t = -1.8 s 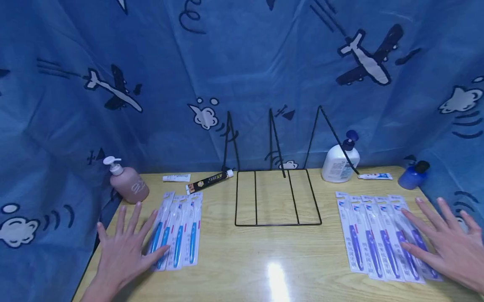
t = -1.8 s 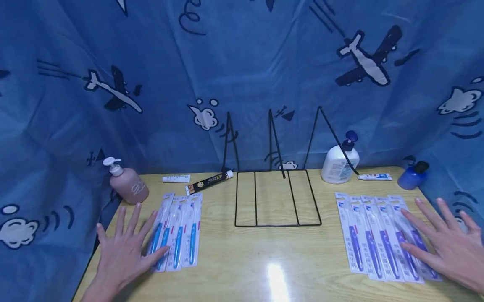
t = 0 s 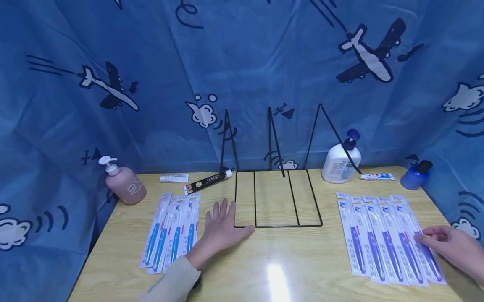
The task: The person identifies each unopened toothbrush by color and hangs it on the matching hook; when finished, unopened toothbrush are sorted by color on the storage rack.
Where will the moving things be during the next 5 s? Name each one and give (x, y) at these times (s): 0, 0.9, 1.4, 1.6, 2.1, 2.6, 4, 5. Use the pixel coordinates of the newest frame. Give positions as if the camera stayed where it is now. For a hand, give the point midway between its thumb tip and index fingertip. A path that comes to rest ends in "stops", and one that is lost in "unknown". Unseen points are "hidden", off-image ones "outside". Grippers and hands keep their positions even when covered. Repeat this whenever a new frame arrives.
purple toothbrush in blister pack: hidden hidden hidden (407, 221) (383, 214) (355, 212) (323, 154) (316, 136)

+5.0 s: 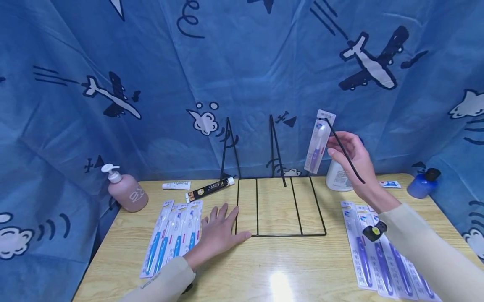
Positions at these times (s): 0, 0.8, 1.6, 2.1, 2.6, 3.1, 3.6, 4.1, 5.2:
purple toothbrush in blister pack: (414, 253) (414, 253) (413, 253) (410, 245) (407, 235) (403, 223) (372, 226) (351, 212) (323, 150)
right hand: (327, 142) (390, 193) (412, 253) unknown

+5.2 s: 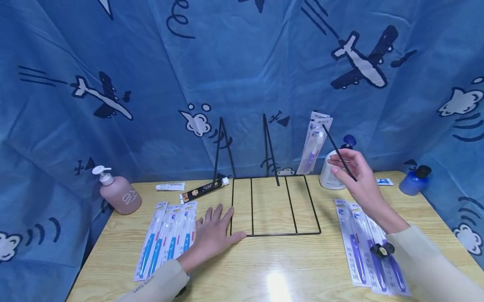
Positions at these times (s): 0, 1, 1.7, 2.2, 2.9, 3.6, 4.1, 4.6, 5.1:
purple toothbrush in blister pack: (394, 267) (394, 267) (388, 248) (401, 256) (394, 250) (377, 224) (351, 215) (344, 204) (325, 164)
right hand: (329, 160) (386, 214) (385, 249) (393, 252) (383, 236) (375, 225) (351, 217) (343, 207) (324, 173)

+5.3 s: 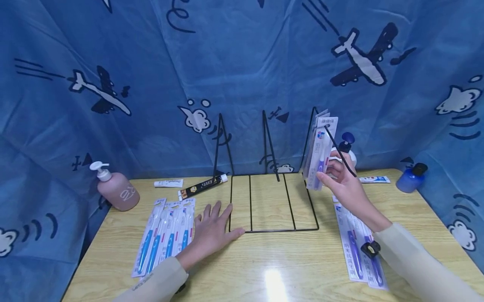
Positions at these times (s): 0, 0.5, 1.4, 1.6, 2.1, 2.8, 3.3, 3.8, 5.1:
purple toothbrush in blister pack: (366, 242) (366, 242) (366, 242) (370, 246) (371, 247) (387, 257) (378, 225) (363, 221) (321, 157)
right hand: (319, 164) (330, 159) (370, 212) (368, 226) (367, 245) (376, 240) (369, 222) (357, 220) (321, 164)

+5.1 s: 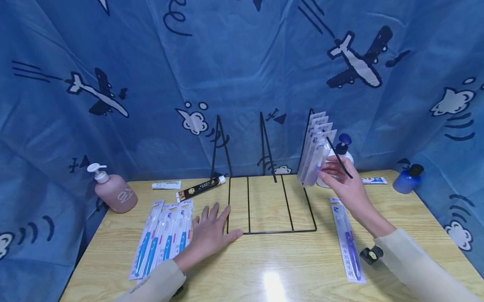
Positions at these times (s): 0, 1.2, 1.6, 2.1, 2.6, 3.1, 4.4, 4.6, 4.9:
purple toothbrush in blister pack: (347, 241) (347, 240) (353, 248) (353, 258) (376, 220) (362, 219) (324, 166) (323, 173) (323, 173)
right hand: (319, 165) (345, 233) (349, 241) (349, 246) (371, 225) (360, 228) (317, 186) (315, 200) (299, 214)

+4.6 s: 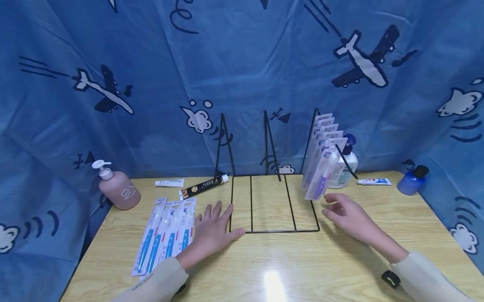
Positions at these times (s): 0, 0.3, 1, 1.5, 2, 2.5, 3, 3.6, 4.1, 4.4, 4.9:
blue toothbrush in blister pack: (149, 237) (149, 237) (149, 237) (149, 237) (150, 236) (138, 241) (151, 224) (205, 221) (217, 205) (218, 193) (222, 158)
right hand: (318, 200) (302, 214) (281, 213) stops

